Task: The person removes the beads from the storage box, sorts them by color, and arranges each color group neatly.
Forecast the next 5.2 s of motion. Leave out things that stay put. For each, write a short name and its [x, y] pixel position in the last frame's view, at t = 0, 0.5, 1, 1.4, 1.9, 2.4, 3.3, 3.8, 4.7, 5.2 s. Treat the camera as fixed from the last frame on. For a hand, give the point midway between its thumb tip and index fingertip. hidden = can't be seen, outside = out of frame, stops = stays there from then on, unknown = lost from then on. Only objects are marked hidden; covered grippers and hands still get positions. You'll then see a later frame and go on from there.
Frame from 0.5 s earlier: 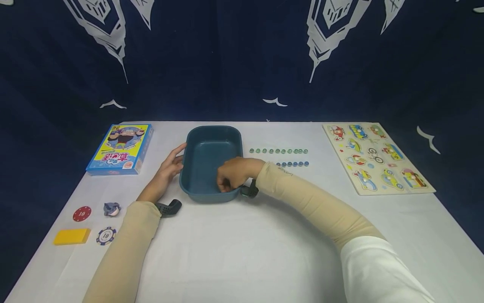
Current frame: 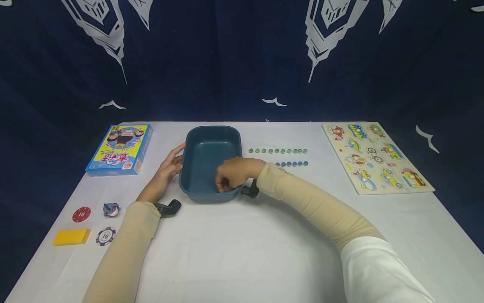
blue glass bead: hidden [223, 177] [263, 152] [300, 144] [317, 153] [314, 161] stops
right hand: [232, 192] [230, 179] [265, 153] [304, 144] [322, 151] [320, 160] [318, 159] [269, 158] [232, 187] [235, 191]

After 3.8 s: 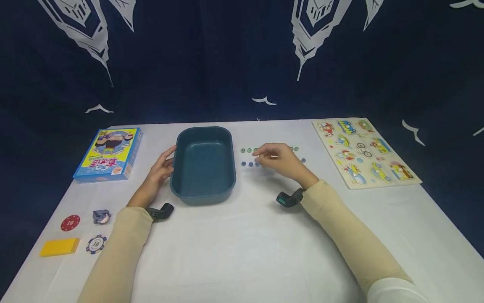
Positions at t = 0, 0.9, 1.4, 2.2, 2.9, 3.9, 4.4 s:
blue glass bead: hidden hidden hidden [233, 164] [286, 150] [310, 158] [310, 160]
right hand: [260, 157] [224, 188] [228, 191] [239, 166] [292, 149] [316, 156] [315, 160]

